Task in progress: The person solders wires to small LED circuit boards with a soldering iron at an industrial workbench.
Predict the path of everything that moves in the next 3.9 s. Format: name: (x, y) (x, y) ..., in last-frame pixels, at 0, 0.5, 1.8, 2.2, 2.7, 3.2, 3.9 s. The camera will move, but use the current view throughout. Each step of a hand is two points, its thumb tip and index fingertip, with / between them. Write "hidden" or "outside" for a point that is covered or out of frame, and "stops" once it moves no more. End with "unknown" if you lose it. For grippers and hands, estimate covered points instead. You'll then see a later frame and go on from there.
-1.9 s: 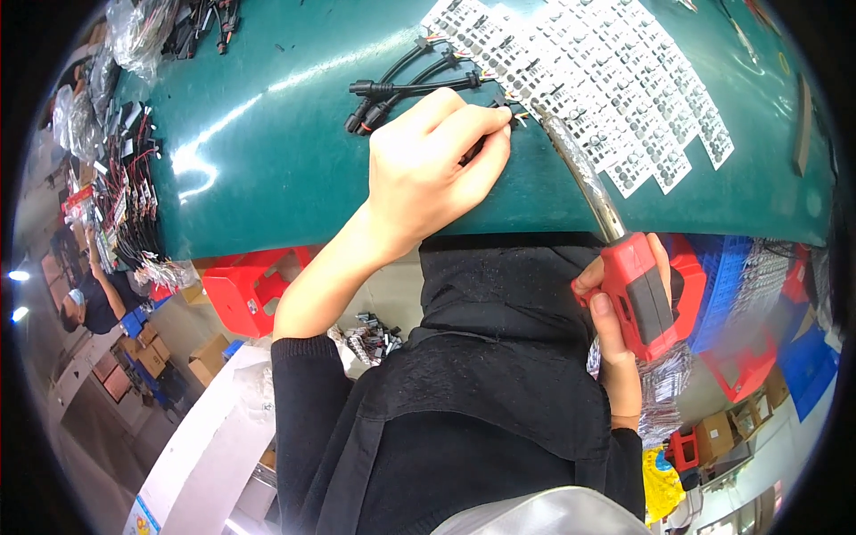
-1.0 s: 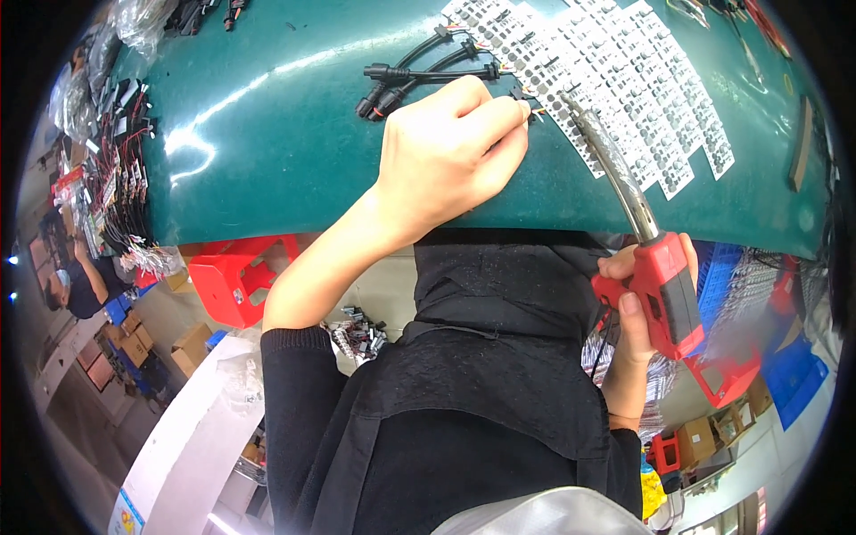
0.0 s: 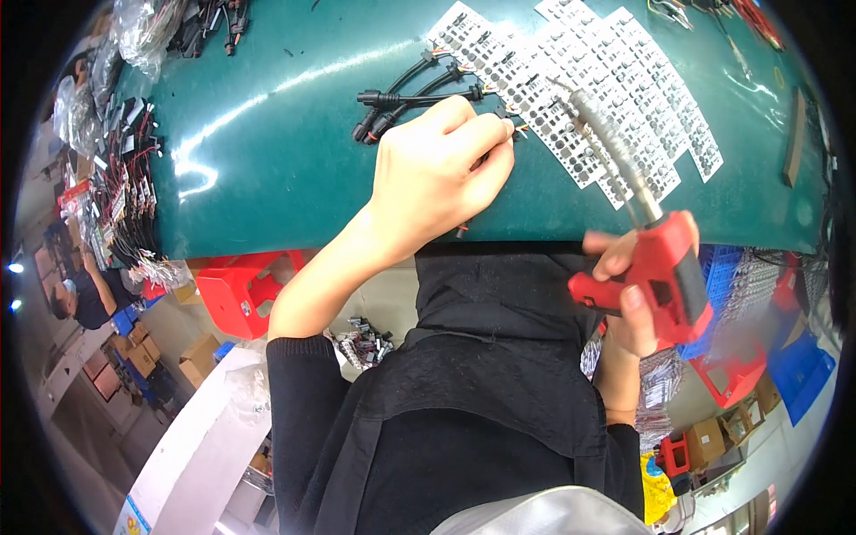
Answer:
red soldering gun: (659, 254) (649, 267) (616, 287) (613, 279) (670, 255) (658, 264) (603, 286)
black connector cable: (479, 163) (484, 160) (480, 213) (485, 213) (483, 208) (466, 201) (500, 218)
left hand: (496, 138)/(502, 130) (499, 137)/(502, 131) (508, 142)/(504, 129) (509, 139)/(505, 126) (509, 139)/(505, 126) (515, 145)/(513, 123) (523, 141)/(517, 124)
right hand: (634, 292)/(676, 200) (613, 302)/(658, 230) (584, 310)/(626, 258) (587, 300)/(628, 247) (648, 296)/(691, 201) (631, 301)/(671, 214) (577, 300)/(627, 254)

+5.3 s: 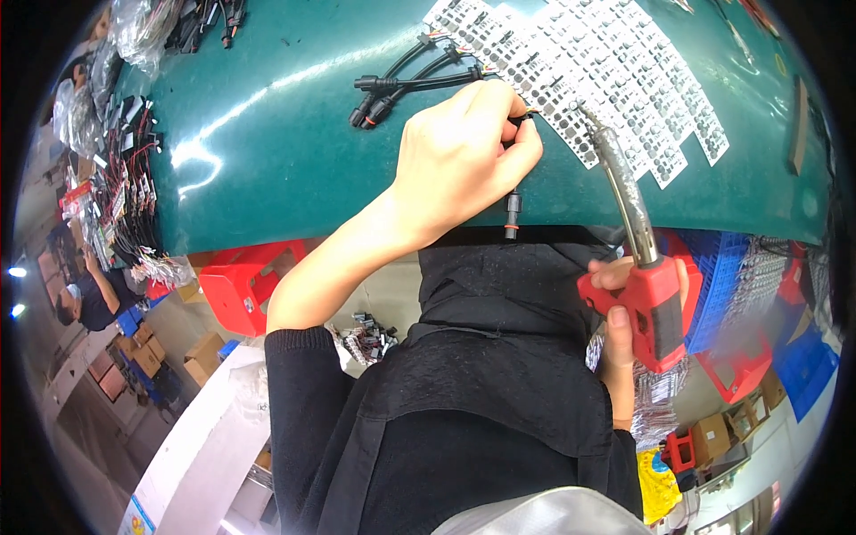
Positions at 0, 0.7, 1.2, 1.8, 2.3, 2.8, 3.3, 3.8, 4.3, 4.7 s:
red soldering gun: (650, 285) (685, 224) (679, 220) (681, 220) (675, 222) (682, 234) (629, 285) (624, 274) stops
white LED circuit board strip with cables: (519, 64) (529, 69) (534, 70) (537, 72) (532, 74) (574, 83) stops
black connector cable: (514, 199) (520, 198) (517, 204) (523, 200) (510, 196) (516, 202) (535, 183) (532, 189) (538, 189) (541, 184)
left hand: (528, 122)/(516, 111) (524, 128)/(513, 120) (521, 132)/(524, 113) (524, 112)/(519, 104) (518, 136)/(535, 114) (531, 133)/(541, 112) (543, 118)/(542, 103) (535, 113)/(543, 109) (534, 112)/(540, 107) (542, 108)/(541, 99)
right hand: (611, 309)/(672, 244) (662, 263)/(689, 163) (659, 263)/(684, 160) (655, 259)/(684, 158) (643, 260)/(674, 157) (655, 275)/(690, 180) (595, 302)/(648, 250) (594, 288)/(637, 238) (597, 284)/(636, 234) (598, 290)/(639, 242)

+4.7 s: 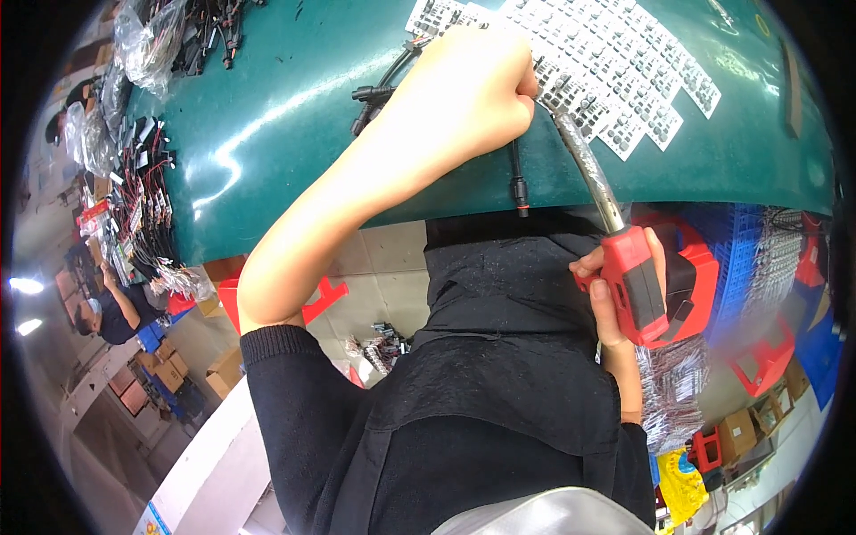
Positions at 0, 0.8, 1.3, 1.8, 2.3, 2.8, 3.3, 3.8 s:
red soldering gun: (627, 258) (643, 264) (711, 219) (706, 191) (703, 181) (685, 157) (684, 195) (654, 190)
white LED circuit board strip with cables: (544, 64) (544, 64) (544, 64) (546, 74) (537, 63) (454, 64) stops
black connector cable: (515, 163) (520, 160) (521, 159) (525, 159) (516, 164) (457, 142) stops
left hand: (517, 94)/(517, 86) (516, 87)/(520, 83) (521, 93)/(514, 87) (522, 101)/(514, 90) (520, 98)/(517, 87) (272, 5)/outside (321, 103)/(289, 95) (499, 237)/(519, 190)
right hand: (599, 276)/(637, 221) (609, 281)/(661, 226) (696, 263)/(722, 167) (681, 234)/(706, 134) (678, 223)/(708, 126) (664, 205)/(678, 99) (634, 231)/(690, 148) (592, 213)/(654, 127)

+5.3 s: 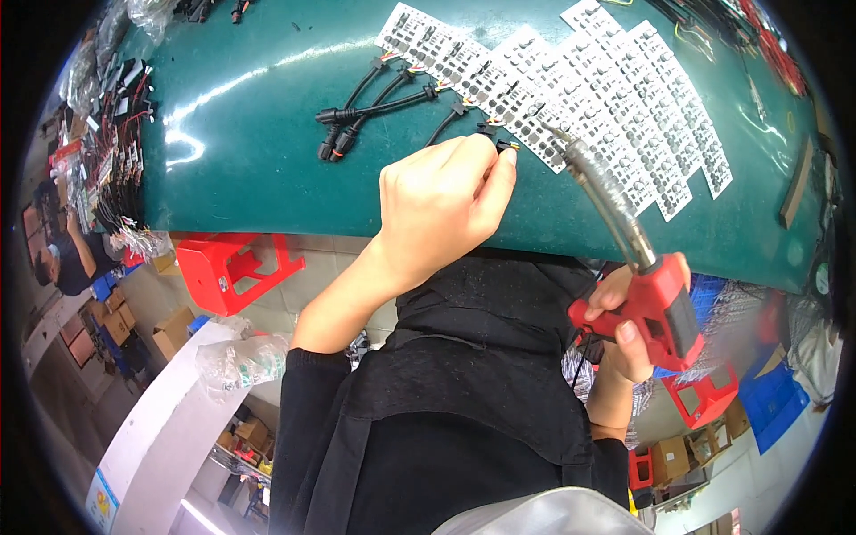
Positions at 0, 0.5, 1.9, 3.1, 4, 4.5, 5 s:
red soldering gun: (657, 292) (628, 288) (686, 326) (621, 280) (646, 287) (701, 232) (666, 165)
black connector cable: (503, 147) (501, 143) (484, 173) (495, 246) hidden hidden (476, 143)
left hand: (505, 156)/(480, 178) (507, 148)/(485, 169) (504, 146)/(483, 166) (512, 138)/(489, 165) (512, 138)/(491, 168) (513, 138)/(490, 167) (477, 158)/(471, 144)
right hand: (626, 329)/(670, 239) (589, 313)/(633, 251) (647, 365)/(726, 288) (587, 301)/(633, 241) (612, 316)/(663, 239) (677, 283)/(693, 173) (648, 218)/(620, 136)

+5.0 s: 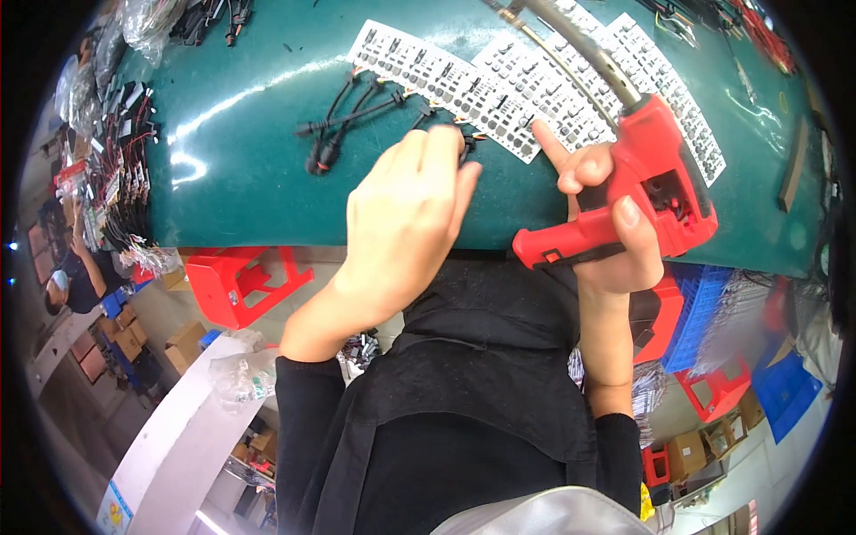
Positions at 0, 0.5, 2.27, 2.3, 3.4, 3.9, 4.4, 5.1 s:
red soldering gun: (650, 158) (640, 157) (589, 253) (590, 252) (594, 271) (589, 261) (624, 269) (640, 170)
white LED circuit board strip with cables: (452, 83) (452, 83) (410, 67) (409, 67) (463, 88) (464, 91) (464, 93) (439, 79)
black connector cable: (465, 150) (463, 170) (453, 198) (453, 200) (441, 230) (435, 229) (430, 228) (426, 176)
left hand: (468, 164)/(461, 152) (480, 154)/(465, 150) (455, 128)/(437, 107) (452, 131)/(436, 110) (450, 118)/(441, 84) unknown
right hand: (634, 212)/(602, 133) (626, 211)/(591, 156) (555, 276)/(600, 211) (556, 277)/(600, 211) (558, 290)/(603, 227) (558, 285)/(598, 222) (592, 303)/(637, 213) (623, 227)/(590, 164)

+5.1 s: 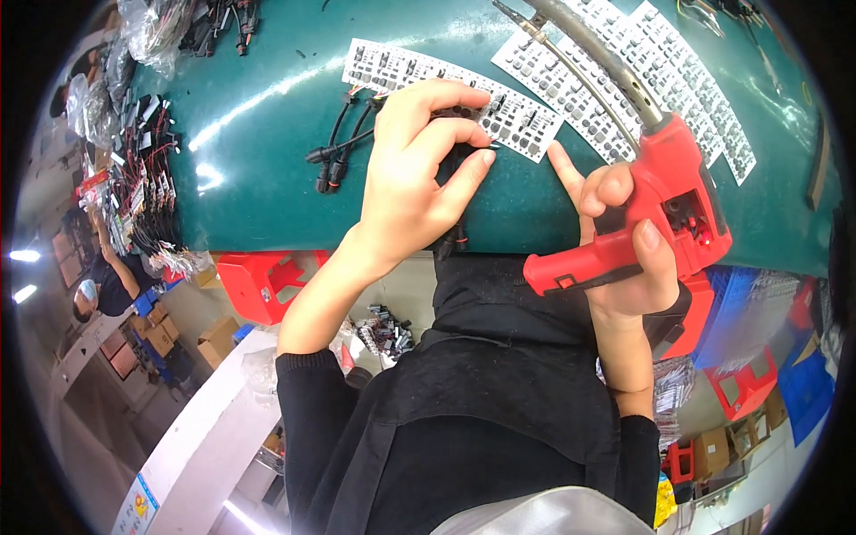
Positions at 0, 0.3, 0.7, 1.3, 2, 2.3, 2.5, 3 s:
red soldering gun: (669, 177) (666, 178) (670, 176) (662, 295) (612, 292) stops
white LED circuit board strip with cables: (457, 84) (462, 86) (477, 82) (477, 77) (484, 78) (487, 76) (477, 75) (477, 74)
black connector cable: (452, 181) (468, 213) (487, 197) (503, 202) (521, 203) stops
left hand: (479, 156)/(473, 141) (486, 153)/(481, 135) (477, 147)/(486, 130) (490, 143)/(504, 135) (503, 140)/(502, 141) stops
right hand: (651, 236)/(618, 170) (648, 235)/(615, 172) (655, 234)/(620, 172) (627, 332)/(675, 239) (579, 313)/(624, 253) (582, 318)/(634, 256) (579, 311)/(624, 250) (580, 315)/(629, 256)

